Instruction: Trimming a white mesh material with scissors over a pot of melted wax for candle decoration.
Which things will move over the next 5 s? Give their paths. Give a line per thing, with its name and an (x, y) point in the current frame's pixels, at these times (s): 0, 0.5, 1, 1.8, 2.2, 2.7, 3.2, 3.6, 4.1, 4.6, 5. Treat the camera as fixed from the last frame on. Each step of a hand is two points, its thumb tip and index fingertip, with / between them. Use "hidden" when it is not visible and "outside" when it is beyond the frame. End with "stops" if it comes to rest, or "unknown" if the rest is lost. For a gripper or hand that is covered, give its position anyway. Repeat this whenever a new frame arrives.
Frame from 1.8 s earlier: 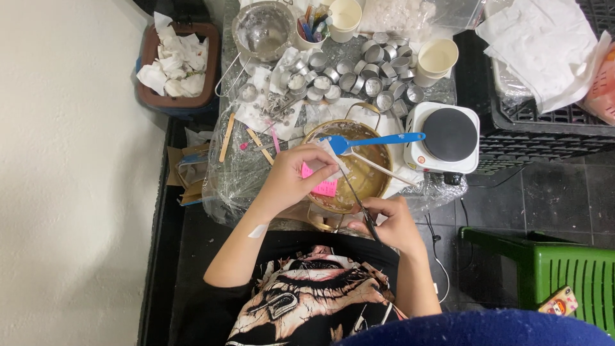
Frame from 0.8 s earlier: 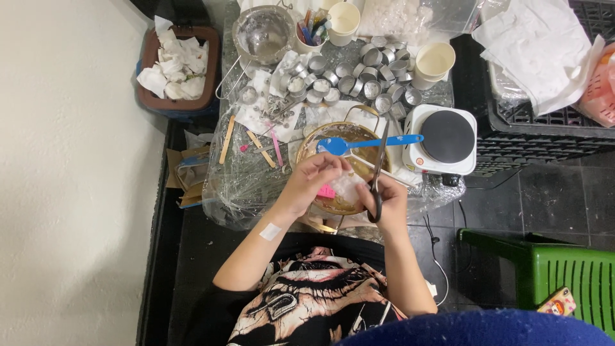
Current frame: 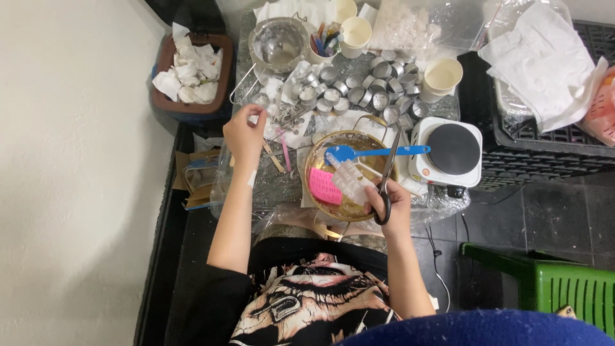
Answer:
black-handled scissors: (389, 171) (385, 168) (409, 177) (406, 162) (404, 175) (394, 176) (402, 177) (409, 175) (352, 202) stops
white mesh-textured sheet: (353, 183) (350, 181) (348, 173) (350, 166) (346, 174) (341, 169) (347, 172) (353, 171) (348, 146) (349, 151) (349, 151)
left hand: (265, 110)/(260, 108) (295, 140)/(297, 132) (341, 184)/(332, 158) (345, 191)/(345, 181) (346, 191)/(346, 184) (343, 185)/(345, 177) (347, 190)/(345, 173) (338, 184)/(340, 171) (338, 166)/(340, 160) (342, 170)/(343, 165) (344, 174)/(344, 162)
right hand: (367, 189)/(368, 185) (366, 185)/(367, 185) (382, 179)/(394, 166) (375, 171)/(385, 158) (367, 187)/(382, 173) (370, 181)/(384, 167) (367, 191)/(378, 175) (377, 183)/(386, 171) (338, 228)/(344, 219) (345, 231)/(348, 227) (344, 232)/(346, 228)

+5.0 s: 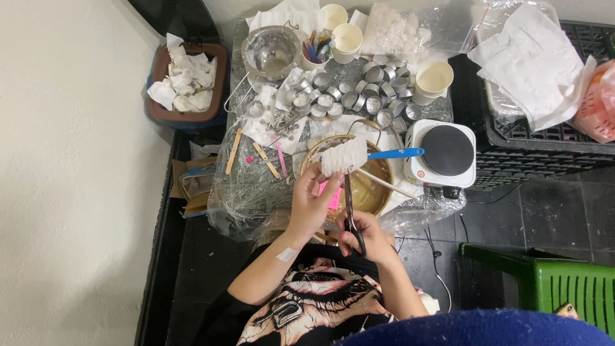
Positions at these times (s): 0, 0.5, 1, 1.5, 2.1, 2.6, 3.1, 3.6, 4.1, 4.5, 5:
black-handled scissors: (349, 210) (351, 210) (354, 212) (352, 217) (353, 221) (355, 214) (357, 215) (357, 216) (356, 215) (364, 217) (365, 217)
white mesh-textured sheet: (343, 156) (345, 158) (348, 162) (345, 172) (349, 184) (352, 169) (353, 177) (356, 180) (358, 182) (362, 186) (362, 186)
left hand: (338, 178)/(338, 166) (341, 178)/(342, 169) (336, 173)/(338, 169) (326, 184)/(325, 175) (328, 193)/(332, 179) (336, 182)/(338, 172) (340, 182)/(342, 159) (341, 185)/(349, 167) (342, 187)/(351, 165) (345, 184)/(349, 175) (348, 191)/(353, 174)
right hand: (341, 236)/(344, 232) (345, 238)/(345, 232) (346, 240)/(350, 233) (366, 255)/(352, 242) (364, 261)/(355, 247) (349, 245)/(353, 238) (355, 249)/(354, 237) (368, 253)/(354, 237) (363, 251)/(354, 240) (374, 253)/(361, 239) (365, 251)/(362, 238)

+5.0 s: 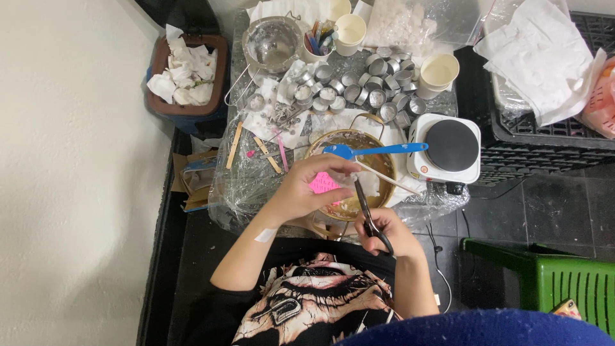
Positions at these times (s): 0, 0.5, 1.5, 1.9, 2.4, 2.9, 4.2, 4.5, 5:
black-handled scissors: (366, 214) (366, 213) (362, 216) (361, 215) (372, 180) (382, 171) (405, 176) (406, 175) (411, 165)
white mesh-textured sheet: (363, 183) (358, 183) (336, 184) (334, 186) (337, 192) (349, 180) (360, 181) (360, 181) (368, 188)
left hand: (350, 188)/(354, 171) (343, 182)/(346, 172) (335, 187)/(337, 181) (335, 186)/(343, 163) (341, 186)/(346, 177) (259, 101)/(255, 99) (351, 184)/(352, 173) (346, 173)/(350, 164) (353, 189)/(359, 170)
right hand: (366, 248)/(363, 235) (373, 249)/(365, 235) (366, 254)/(363, 238) (363, 250)/(362, 236) (349, 193)/(350, 194) (360, 183)/(362, 188) (365, 187)/(378, 175) (370, 185)/(382, 170) (376, 182)/(382, 167)

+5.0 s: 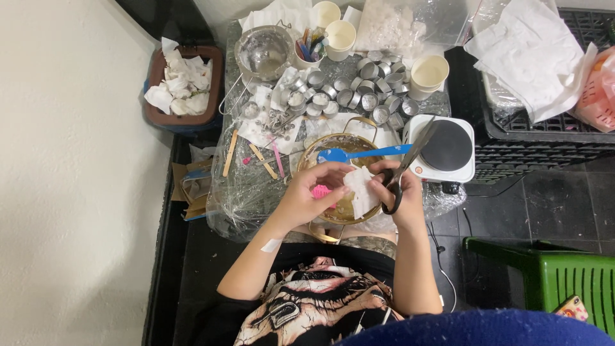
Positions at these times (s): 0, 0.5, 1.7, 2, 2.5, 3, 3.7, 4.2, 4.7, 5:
black-handled scissors: (404, 165) (385, 202) (355, 203) (355, 205) (357, 209) (359, 209) (360, 215) stops
white mesh-textured sheet: (361, 190) (334, 146) (341, 139) (342, 143) (349, 147) (354, 152) (357, 171) (356, 169) (359, 180) (355, 179)
left hand: (346, 192)/(351, 173) (326, 167)/(327, 148) (327, 165)/(328, 166) (332, 170)/(332, 168) (336, 174)/(336, 177) (336, 175)/(335, 174) (334, 182)/(337, 178) (340, 188)/(341, 160) (338, 187)/(348, 169) (339, 193)/(351, 176)
right hand: (370, 184)/(375, 169) (367, 205)/(366, 194) (349, 228)/(345, 223) (355, 234)/(346, 228) (352, 238)/(347, 232) (360, 241)/(353, 235) (373, 247)/(358, 242) (369, 244)/(361, 240) (369, 246)/(364, 240) (368, 249)/(362, 239)

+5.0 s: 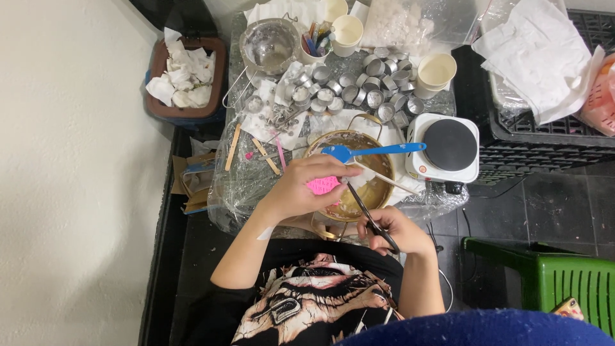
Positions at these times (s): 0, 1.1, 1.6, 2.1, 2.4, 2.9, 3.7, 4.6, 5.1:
black-handled scissors: (366, 212) (401, 178) (330, 167) (313, 156) (360, 157) (402, 159) (405, 170) (353, 196) (352, 196)
white mesh-textured sheet: (361, 177) (334, 146) (298, 137) (281, 145) (293, 152) (346, 167) (358, 173) stops
left hand: (344, 190)/(357, 174) (320, 147)/(320, 136) (286, 151)/(284, 144) (276, 157)/(271, 153) (288, 161)/(281, 153) (349, 176)/(354, 168) (348, 179)/(341, 169) (340, 170)/(329, 152) (342, 171)/(338, 163)
right hand: (370, 248)/(364, 237) (382, 204)/(377, 185) (332, 175)/(330, 159) (331, 170)/(325, 153) (342, 159)/(356, 147) (359, 170)/(379, 161) (361, 173)/(379, 170) (349, 224)/(354, 219) (345, 220)/(353, 218)

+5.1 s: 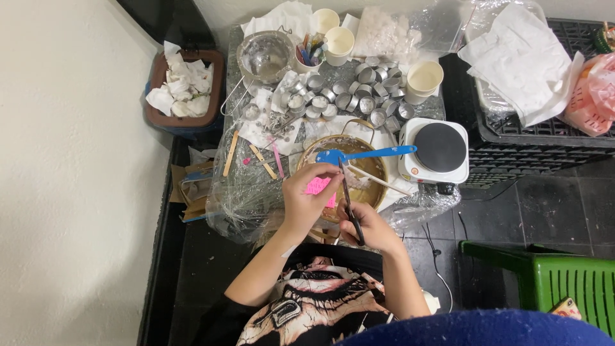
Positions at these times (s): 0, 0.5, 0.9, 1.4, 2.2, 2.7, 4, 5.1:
black-handled scissors: (349, 202) (360, 189) (384, 184) (399, 178) (400, 169) (400, 165) (410, 186) (349, 206)
white mesh-textured sheet: (357, 179) (357, 179) (357, 179) (355, 172) (359, 172) (353, 174) (355, 169) (335, 148)
left hand: (339, 177)/(335, 169) (273, 131)/(269, 127) (269, 121)/(269, 115) (347, 178)/(345, 173) (344, 185)/(346, 180) (343, 179)/(345, 182) (348, 187)/(345, 166) (324, 159)/(326, 148)
right hand: (343, 225)/(351, 223) (345, 208)/(351, 210) (366, 195)/(367, 199) (383, 185)/(377, 187) (365, 172)/(377, 157) (364, 177)/(375, 170) (367, 189)/(378, 183) (343, 236)/(341, 228)

